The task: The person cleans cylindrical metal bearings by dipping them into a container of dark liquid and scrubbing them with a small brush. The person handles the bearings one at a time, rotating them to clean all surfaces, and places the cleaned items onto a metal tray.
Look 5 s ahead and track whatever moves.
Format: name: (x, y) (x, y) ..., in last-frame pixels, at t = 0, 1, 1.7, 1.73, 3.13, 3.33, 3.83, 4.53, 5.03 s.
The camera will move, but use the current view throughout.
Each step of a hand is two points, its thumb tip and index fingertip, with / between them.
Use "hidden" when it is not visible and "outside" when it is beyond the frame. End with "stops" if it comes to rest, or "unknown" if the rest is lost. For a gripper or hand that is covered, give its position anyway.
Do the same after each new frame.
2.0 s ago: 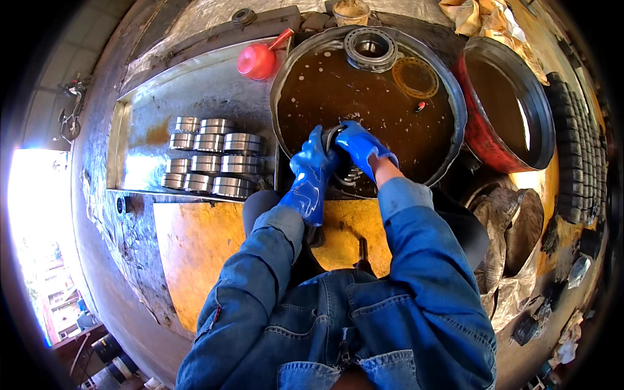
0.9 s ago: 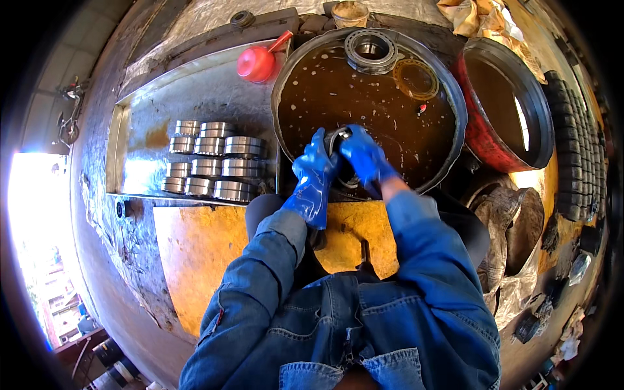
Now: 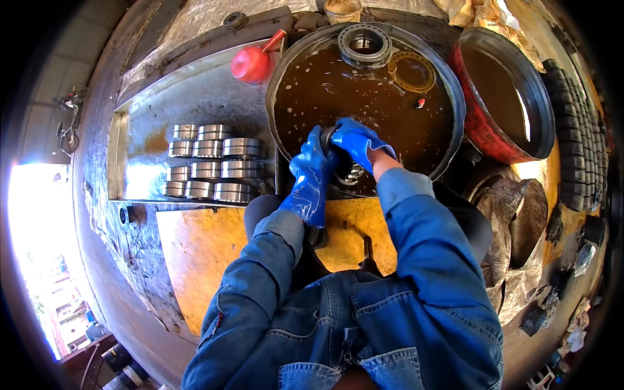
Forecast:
steel roller bearing: (342, 157) (344, 156) (337, 145) (339, 145) (338, 158) (338, 148) (336, 154) stops
left hand: (335, 147)/(315, 126) (333, 149)/(316, 126) (331, 152)/(313, 130) (330, 153)/(312, 130) (327, 152)/(312, 132) (325, 152)/(310, 130) (321, 152)/(310, 127) (326, 143)/(319, 116) (318, 120)/(323, 129)
right hand: (334, 135)/(343, 124) (334, 139)/(338, 131) (338, 152)/(356, 133) (339, 156)/(361, 138) (331, 137)/(333, 135) (342, 169)/(357, 161) (369, 182)/(367, 181) (345, 170)/(344, 171) (344, 169)/(342, 162)

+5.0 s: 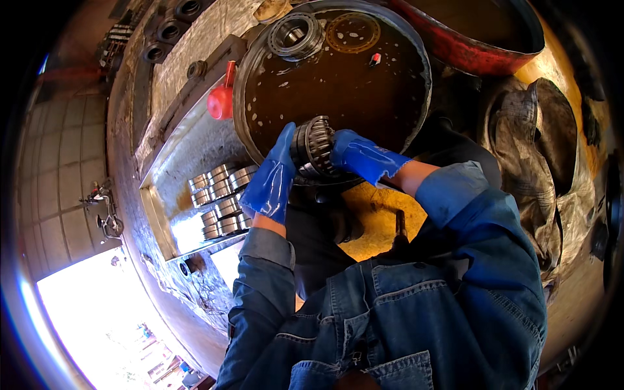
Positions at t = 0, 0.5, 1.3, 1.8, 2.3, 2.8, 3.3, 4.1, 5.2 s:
steel roller bearing: (316, 147) (310, 141) (319, 142) (319, 133) (335, 135) (323, 139) (320, 141) (306, 151) (304, 155)
small brush with red-tipped black handle: (374, 60) (374, 60) (374, 60) (374, 60) (383, 67) (337, 101) (357, 98) (318, 111) (326, 108)
left hand: (290, 124)/(302, 129) (312, 134)/(308, 138) (321, 134)/(310, 133) (326, 144)/(302, 134) (338, 156)/(322, 132) (331, 161)/(309, 137) (322, 163)/(303, 141) (316, 164)/(299, 145) (310, 164)/(293, 143)
right hand: (332, 158)/(330, 152) (330, 175)/(330, 159) (329, 133)/(335, 130) (360, 72)/(371, 76) (370, 76)/(378, 81) (332, 102)/(330, 98) (348, 96)/(354, 105) (308, 108)/(317, 117) (316, 104)/(321, 112)

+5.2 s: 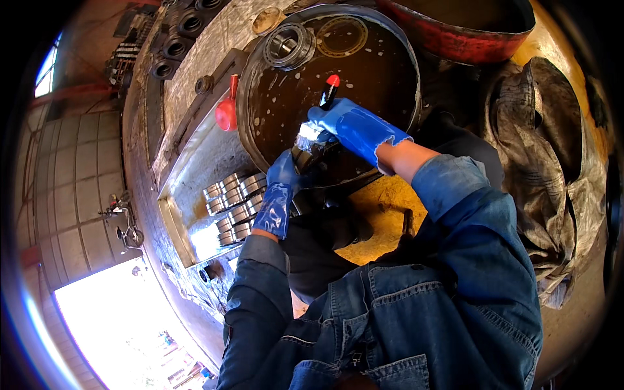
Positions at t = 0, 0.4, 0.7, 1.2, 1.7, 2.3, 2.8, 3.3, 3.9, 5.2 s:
steel roller bearing: (308, 159) (310, 155) (311, 153) (314, 148) (318, 151) (317, 145) (315, 145) (319, 155) (319, 148) (308, 143)
small brush with red-tipped black handle: (321, 112) (362, 97) (344, 95) (347, 103) (346, 109) (338, 178) (335, 131) (334, 162) (347, 123) (330, 135)
left hand: (313, 167)/(297, 148) (335, 146)/(329, 126) (334, 145)/(327, 132) (317, 161)/(307, 137) (316, 150)/(309, 141) (311, 143)/(309, 145) (315, 145)/(296, 144) (328, 117)/(318, 120) (325, 135)/(312, 134) (319, 147)/(285, 149)
right hand: (311, 109)/(318, 117) (350, 103)/(355, 110) (337, 100)/(345, 103) (342, 99)/(345, 112) (340, 120)/(350, 120) (325, 161)/(325, 153) (320, 150)/(324, 149) (334, 162)/(335, 159) (330, 143)/(326, 145) (325, 154)/(332, 154)

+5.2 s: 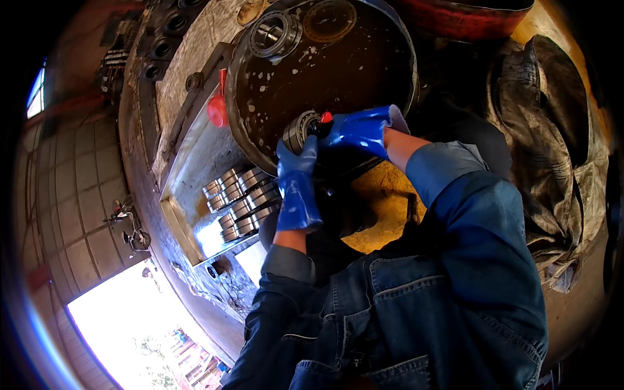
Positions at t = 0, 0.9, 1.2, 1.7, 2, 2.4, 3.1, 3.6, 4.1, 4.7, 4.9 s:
steel roller bearing: (303, 134) (310, 135) (312, 131) (328, 111) (343, 113) (338, 119) (337, 101) (334, 107) (335, 107) (337, 101) (337, 101)
small brush with red-tipped black handle: (324, 125) (347, 71) (354, 55) stops
left hand: (314, 137)/(280, 141) (294, 149)/(290, 121) (302, 128)/(303, 122) (283, 121)/(300, 109) (303, 122)/(320, 110) (300, 124)/(320, 114) (309, 106)/(329, 89) (301, 120)/(326, 102) (306, 115)/(326, 100) (309, 106)/(329, 94) (311, 107)/(329, 92)
right hand: (321, 144)/(329, 143) (313, 116)/(336, 113) (302, 152)/(308, 147) (309, 150)/(322, 140) (325, 153)/(336, 144) (324, 147)/(337, 144) (343, 119)/(346, 98) (343, 118)/(347, 106) (344, 122)/(346, 108) (346, 117)/(351, 106) (346, 123)/(343, 103)

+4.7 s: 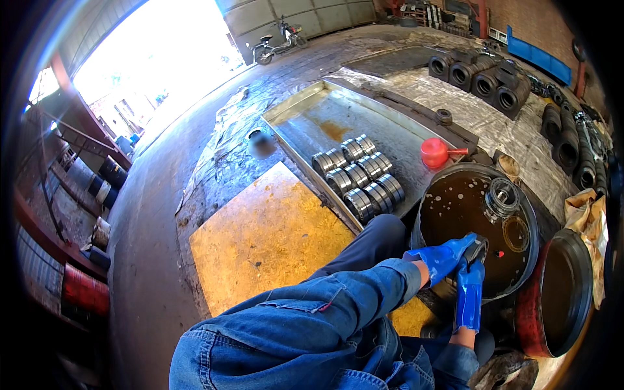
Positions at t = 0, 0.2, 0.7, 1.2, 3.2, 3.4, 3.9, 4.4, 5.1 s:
left hand: (473, 233)/(480, 245) (471, 234)/(478, 244) (471, 234)/(479, 244) (473, 236)/(480, 245) (463, 224)/(465, 234) stops
right hand: (463, 259)/(469, 260) (460, 260)/(470, 254) (460, 260)/(469, 254) (463, 260)/(472, 253) (448, 254)/(453, 254) stops

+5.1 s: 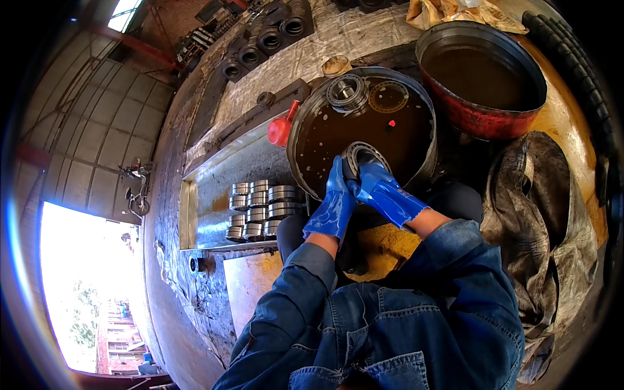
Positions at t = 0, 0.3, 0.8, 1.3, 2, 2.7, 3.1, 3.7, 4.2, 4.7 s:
steel roller bearing: (366, 163) (367, 162) (367, 162) (366, 162) (367, 162) (366, 162) (367, 162) (369, 167) (393, 161) (394, 155)
left hand: (336, 153)/(349, 153) (336, 154)/(347, 154) (337, 154)/(347, 154) (335, 154)/(347, 154) (336, 154)/(348, 153) (336, 154)/(348, 153) (337, 155)/(348, 155) (354, 161)/(374, 163) (369, 167)/(378, 158) (367, 157)/(378, 155)
right hand: (351, 185)/(359, 179) (351, 184)/(359, 179) (351, 183)/(357, 177) (350, 183)/(357, 178) (352, 184)/(358, 177) (352, 184)/(359, 176) (353, 184)/(360, 178) (373, 190)/(374, 182) (442, 189)/(441, 185) (456, 184)/(456, 183)

